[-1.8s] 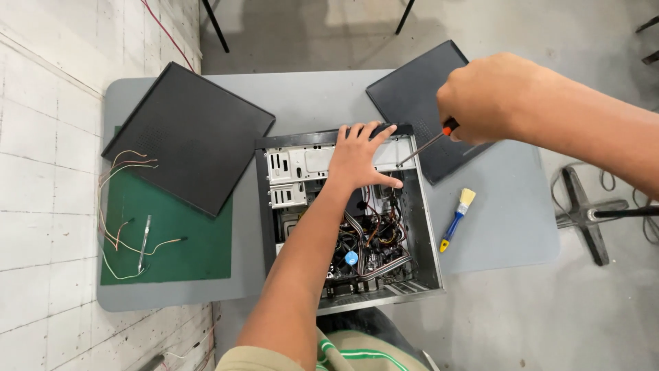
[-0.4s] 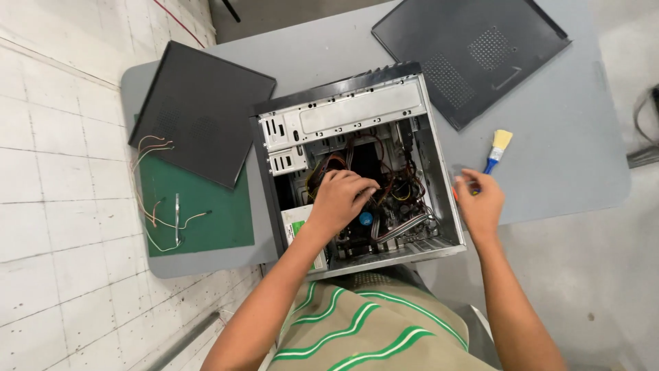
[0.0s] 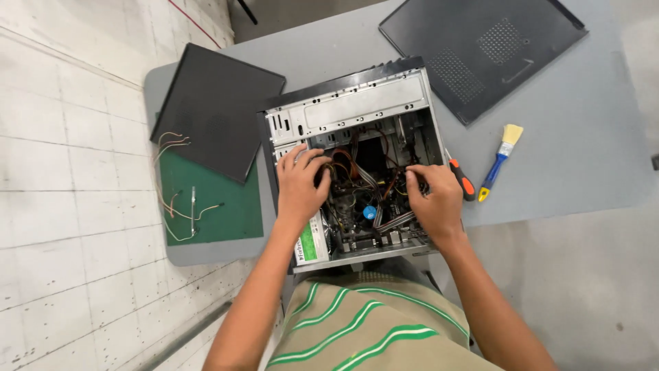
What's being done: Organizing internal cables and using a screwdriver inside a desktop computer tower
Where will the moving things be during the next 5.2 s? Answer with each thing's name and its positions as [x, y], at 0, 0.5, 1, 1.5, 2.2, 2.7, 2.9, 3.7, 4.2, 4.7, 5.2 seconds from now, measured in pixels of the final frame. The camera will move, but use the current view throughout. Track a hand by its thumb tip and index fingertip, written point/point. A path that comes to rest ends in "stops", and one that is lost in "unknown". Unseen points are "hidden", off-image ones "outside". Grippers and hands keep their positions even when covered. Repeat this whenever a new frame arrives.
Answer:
grey striped cable with black connector: [391, 222] [391, 222] [382, 225] [413, 211] stops
bundle of multicolored power wires: [341, 168] [342, 170] [340, 171] [338, 171] [336, 168] [337, 170] [336, 169] [338, 174] [334, 191] stops
left hand: [326, 169]/[329, 162] [329, 172]/[327, 167] [324, 177]/[332, 163] [314, 190]/[325, 165] [321, 194]/[321, 187] [325, 192]/[321, 195] [338, 210]/[333, 208] [329, 195]/[326, 174] [341, 212]/[331, 181] [342, 222]/[335, 205] [342, 221]/[335, 203]
right hand: [409, 170]/[406, 169] [398, 177]/[398, 176] [377, 180]/[373, 173] [345, 231]/[345, 224] [341, 228]/[345, 218] [338, 220]/[342, 216] [341, 191]/[335, 171] [343, 197]/[352, 201] [353, 181]/[339, 184] [322, 159]/[323, 150] [327, 171]/[323, 166]

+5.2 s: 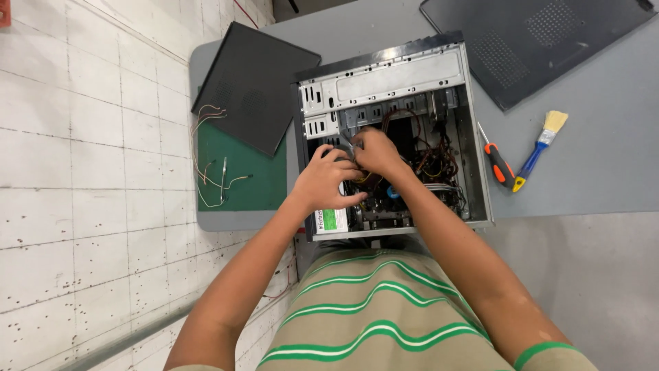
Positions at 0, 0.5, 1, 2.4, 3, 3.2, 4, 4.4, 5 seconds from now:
grey striped cable with black connector: [437, 188] [437, 188] [437, 188] [392, 94] [436, 133] [434, 132] [417, 181] stops
bundle of multicolored power wires: [364, 173] [371, 166] [369, 160] [368, 151] stops
left hand: [367, 197]/[362, 180] [367, 189]/[361, 169] [360, 173]/[353, 163] [355, 161]/[353, 149] stops
right hand: [357, 149]/[353, 146] [387, 138]/[375, 131] [389, 144]/[394, 139] [425, 119]/[415, 75] [480, 159]/[485, 147] [482, 160]/[471, 186] [423, 195]/[424, 182] [421, 180]/[420, 171] [427, 182]/[415, 157]

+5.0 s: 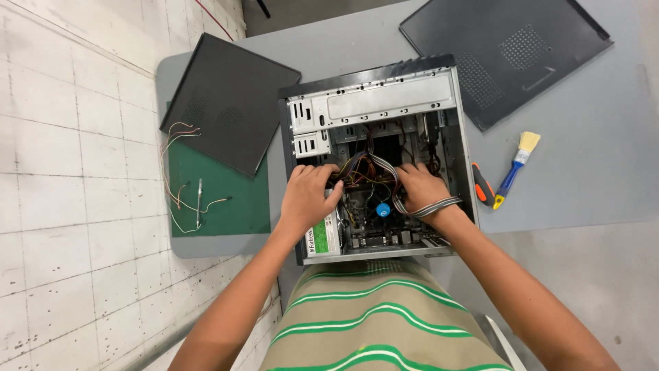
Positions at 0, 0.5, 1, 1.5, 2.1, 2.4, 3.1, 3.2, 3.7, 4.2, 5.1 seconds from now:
grey striped cable with black connector: [406, 210] [406, 202] [415, 171] [406, 204] [422, 212] [429, 214] [415, 217] [415, 216] [410, 198] [413, 202] [417, 203]
left hand: [342, 182]/[337, 170] [340, 182]/[336, 172] [340, 182]/[337, 171] [339, 181]/[336, 170] [338, 181]/[336, 171] [340, 183]/[337, 172] [340, 181]/[337, 171] [344, 188]/[338, 171] [415, 179]/[414, 172] [385, 167]/[398, 168] [418, 156]/[422, 157]
right hand: [410, 200]/[397, 175] [404, 195]/[401, 191] [410, 162]/[404, 135] [394, 189]/[393, 190] [461, 227]/[440, 237] [482, 235]/[479, 217] [452, 216]/[436, 195] [448, 210]/[430, 192] [421, 173]/[408, 193] [439, 157]/[436, 160] [436, 159]/[441, 161]

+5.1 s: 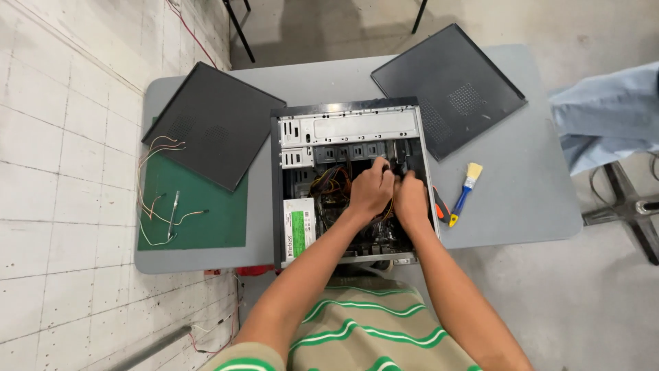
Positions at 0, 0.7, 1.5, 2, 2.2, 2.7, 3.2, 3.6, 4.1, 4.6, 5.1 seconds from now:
grey striped cable with black connector: [385, 216] [381, 215] [385, 213] [381, 226] [381, 222] hidden hidden hidden [378, 225] stops
left hand: [387, 170]/[390, 173] [403, 162]/[404, 168] [410, 165]/[388, 160] [389, 187]/[381, 191] [391, 173]/[386, 178] [379, 180]/[380, 183] [378, 183]/[380, 185] [386, 185]/[384, 185] [386, 173]/[390, 175] [394, 177]/[392, 169] [367, 165]/[371, 162]
right hand: [401, 179]/[405, 181] [400, 191]/[405, 180] [400, 189]/[404, 193] [391, 180]/[404, 183] [397, 180]/[404, 178] [398, 185]/[404, 194] [397, 190]/[401, 189] [397, 198]/[398, 199] [400, 193]/[400, 182] [394, 189]/[391, 188] [403, 187]/[398, 189]

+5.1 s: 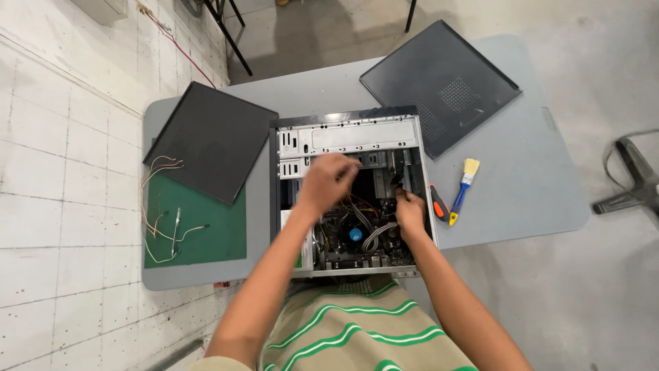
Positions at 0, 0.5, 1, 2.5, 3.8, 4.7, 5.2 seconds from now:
grey striped cable with black connector: [379, 232] [381, 232] [387, 220] [391, 219] [386, 218] [388, 218] [383, 220]
left hand: [357, 169]/[361, 166] [312, 132]/[298, 116] [308, 127]/[289, 116] stops
right hand: [400, 188]/[396, 190] [400, 188]/[398, 191] [397, 177]/[398, 177] [401, 174]/[400, 175] [400, 175]/[393, 177] stops

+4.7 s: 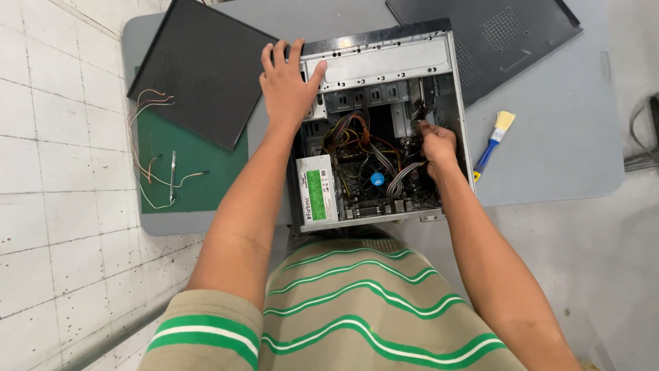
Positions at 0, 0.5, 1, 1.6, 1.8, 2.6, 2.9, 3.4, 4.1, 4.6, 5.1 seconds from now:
right hand: [422, 122]/[419, 124] [421, 120]/[415, 124] [423, 122]/[418, 125] [435, 136]/[429, 129] [431, 133]/[427, 129] [428, 124]/[425, 132] [421, 127]/[416, 139] [424, 130]/[423, 139] [422, 124]/[421, 136] stops

